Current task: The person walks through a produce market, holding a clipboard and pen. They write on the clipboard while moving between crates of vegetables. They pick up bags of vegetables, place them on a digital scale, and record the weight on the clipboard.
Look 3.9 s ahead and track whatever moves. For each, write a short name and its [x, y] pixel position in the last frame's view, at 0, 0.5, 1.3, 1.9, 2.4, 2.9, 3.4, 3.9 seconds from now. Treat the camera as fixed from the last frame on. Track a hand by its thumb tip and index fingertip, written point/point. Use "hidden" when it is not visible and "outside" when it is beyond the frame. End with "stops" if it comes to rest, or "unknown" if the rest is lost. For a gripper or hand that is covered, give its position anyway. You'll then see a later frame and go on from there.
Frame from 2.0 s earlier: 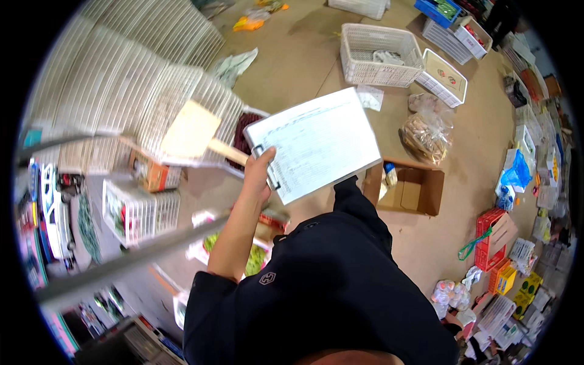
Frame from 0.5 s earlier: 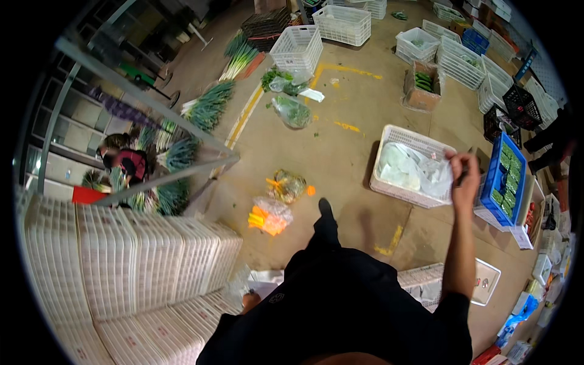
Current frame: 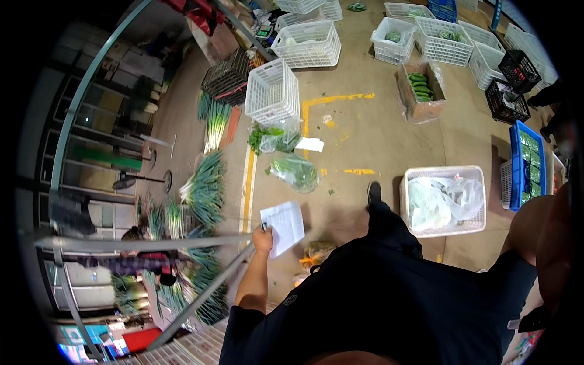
clipboard with paper form: [283, 228] [286, 179] [298, 38] [302, 19] [327, 29] [352, 34] [349, 34] [347, 34]
black pen: hidden hidden outside [294, 22] [323, 38] [348, 46] [344, 46] [341, 45]
left hand: [271, 228]/[268, 229] [274, 181]/[273, 181] [284, 43]/[285, 44] [290, 24]/[297, 29] [324, 35]/[325, 37] [347, 42]/[350, 47] [344, 42]/[347, 46] [341, 41]/[344, 44]

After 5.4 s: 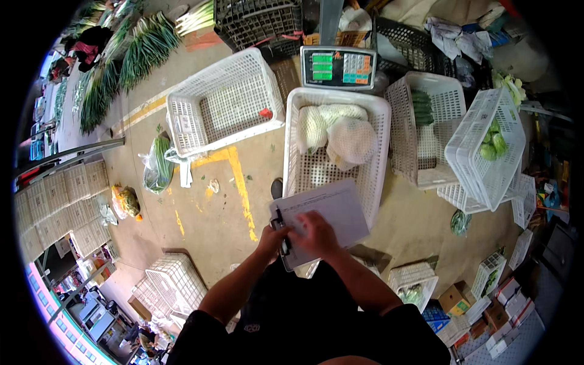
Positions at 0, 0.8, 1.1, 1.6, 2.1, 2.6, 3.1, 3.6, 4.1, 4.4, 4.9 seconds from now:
clipboard with paper form: [321, 222] [317, 238] [303, 241] [259, 263] [231, 287] [215, 306] [208, 320] [232, 333] [343, 322] [365, 324] [339, 325]
black pen: [282, 228] [289, 266] [274, 261] [236, 277] [217, 298] [197, 310] [191, 319] [206, 331] [280, 337] [299, 344] [298, 346]
left hand: [290, 226]/[291, 225] [296, 259]/[296, 262] [284, 259]/[283, 250] [243, 280]/[244, 269] [218, 298]/[218, 284] [199, 313]/[198, 296] [194, 323]/[188, 307] [211, 336]/[207, 319] [295, 340]/[292, 318] [315, 346]/[312, 324] [311, 348]/[299, 328]
right hand: [295, 231]/[301, 215] [369, 85]/[368, 60] [342, 131]/[340, 116] [262, 297]/[264, 295] [240, 323]/[230, 320] [210, 317]/[191, 317] [212, 328]/[191, 330] [239, 344]/[213, 351] [356, 330]/[334, 348] [376, 321]/[363, 335] [357, 327]/[338, 342]

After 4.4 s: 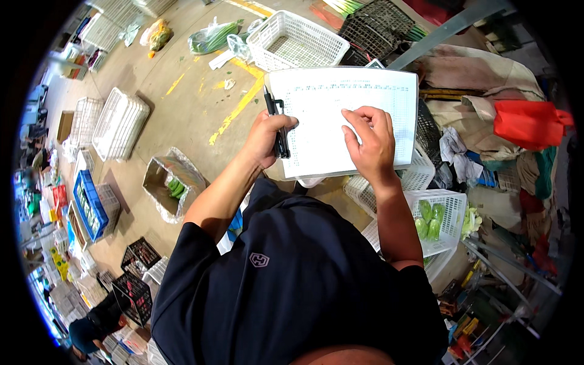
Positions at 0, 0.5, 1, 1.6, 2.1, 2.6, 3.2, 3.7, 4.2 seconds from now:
clipboard with paper form: [343, 121] [319, 124] [259, 146] [212, 208] [213, 242] [233, 250] [248, 274] [222, 302] [213, 304]
black pen: [276, 120] [254, 140] [212, 184] [193, 245] [199, 275] [235, 268] [261, 292] [238, 319] [229, 323]
left hand: [295, 120]/[305, 109] [271, 139]/[278, 121] [223, 177]/[228, 161] [196, 240]/[195, 221] [201, 272]/[197, 253] [235, 264]/[233, 261] [256, 290]/[251, 281] [233, 317]/[230, 307] [224, 322]/[223, 312]
right hand: [348, 130]/[347, 113] [328, 134]/[320, 120] [276, 158]/[264, 153] [240, 215]/[221, 220] [240, 249]/[222, 259] [260, 241]/[247, 248] [259, 267]/[254, 275] [231, 301]/[225, 308] [220, 307]/[214, 315]

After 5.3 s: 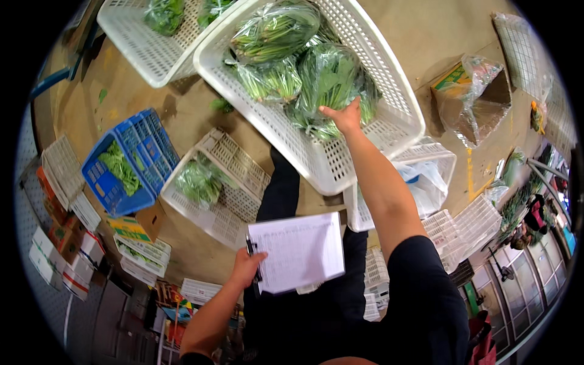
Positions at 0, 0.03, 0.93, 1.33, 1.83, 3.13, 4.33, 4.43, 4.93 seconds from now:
clipboard with paper form: [297, 253] [296, 252] [282, 257] [294, 249] [293, 251] [310, 253] [297, 252] stops
black pen: [254, 259] [252, 259] [247, 254] [267, 247] [271, 248] [275, 257] [268, 247] [270, 248] [270, 251]
bag of leafy greens: [328, 84] [327, 83] [421, 224] [443, 287] [445, 280] hidden hidden hidden hidden
bag of dark stemmed greens: [276, 32] [276, 32] [276, 32] [276, 32] [276, 32] [276, 34] [445, 274] [445, 285] hidden
left hand: [265, 256]/[267, 251] [264, 256]/[266, 251] [262, 248]/[262, 240] [283, 241]/[279, 236] [284, 243]/[279, 239] [284, 255]/[285, 251] [279, 245]/[278, 239] [283, 244]/[281, 238] [284, 246]/[280, 241]
right hand: [323, 109]/[360, 97] [320, 107]/[358, 95] [416, 246]/[413, 230] [435, 291]/[431, 288] [439, 281]/[437, 283] [291, 71]/[286, 37] [446, 284]/[450, 283] [449, 290]/[451, 291] [438, 268]/[439, 267]

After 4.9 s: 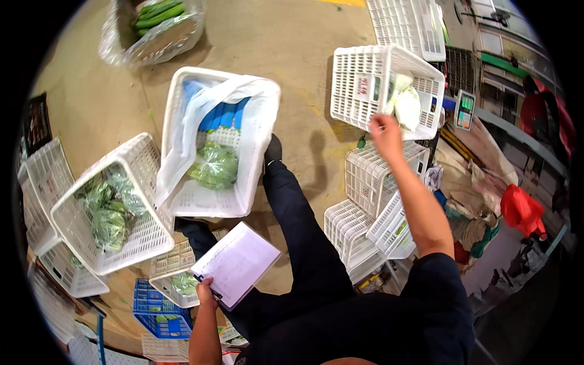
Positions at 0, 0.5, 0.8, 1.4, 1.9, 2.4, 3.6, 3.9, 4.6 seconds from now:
clipboard with paper form: [236, 265] [225, 266] [212, 273] [213, 277] [229, 274] [231, 266] [231, 265] [219, 276] [214, 279]
bag of light stemmed greens: [110, 228] [110, 228] [107, 228] [112, 226] [119, 206] [435, 123] hidden hidden hidden
bag of broad leafy greens: [126, 192] [126, 192] [126, 192] [126, 192] [126, 192] [126, 192] [126, 192] [140, 171] [144, 166]
left hand: [212, 278]/[214, 274] [216, 279]/[218, 274] [210, 286]/[212, 281] [208, 288]/[210, 284] [207, 288]/[208, 283] [206, 275]/[207, 272] [217, 276]/[219, 272] [210, 288]/[212, 283] [205, 291]/[208, 286]
right hand: [370, 123]/[373, 118] [135, 231]/[126, 221] [122, 236]/[112, 213] [119, 220]/[114, 209] [147, 223]/[146, 196] [431, 135]/[434, 134] [157, 209]/[150, 201] [154, 165]/[146, 145] [146, 170]/[144, 152]

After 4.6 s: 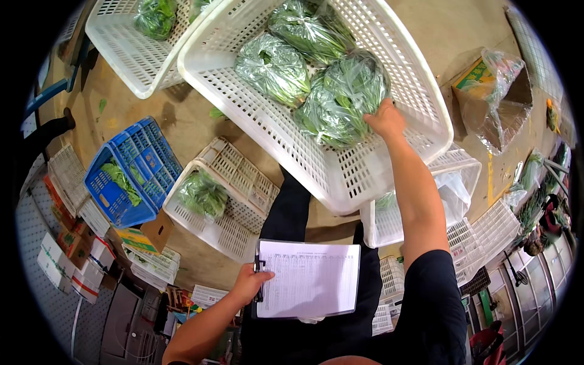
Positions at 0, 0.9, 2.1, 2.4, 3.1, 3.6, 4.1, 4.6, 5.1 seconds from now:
clipboard with paper form: [307, 279] [297, 255] [454, 318] [457, 333] [459, 344] [465, 338] [462, 363] outside outside
black pen: [259, 276] [262, 255] [441, 339] [440, 359] [456, 362] [458, 362] outside outside outside
bag of broad leafy greens: [347, 97] [415, 274] [447, 257] [447, 257] [447, 257] [447, 257] hidden hidden hidden
left hand: [272, 275]/[276, 271] [277, 253]/[277, 242] [451, 333]/[450, 328] [455, 351]/[445, 343] [466, 364]/[464, 347] [469, 350]/[471, 342] outside/[470, 361] outside outside
right hand: [368, 117]/[386, 109] [422, 312]/[421, 302] [437, 351]/[446, 341] outside/[437, 360] outside/[452, 361] outside/[461, 360] outside outside outside

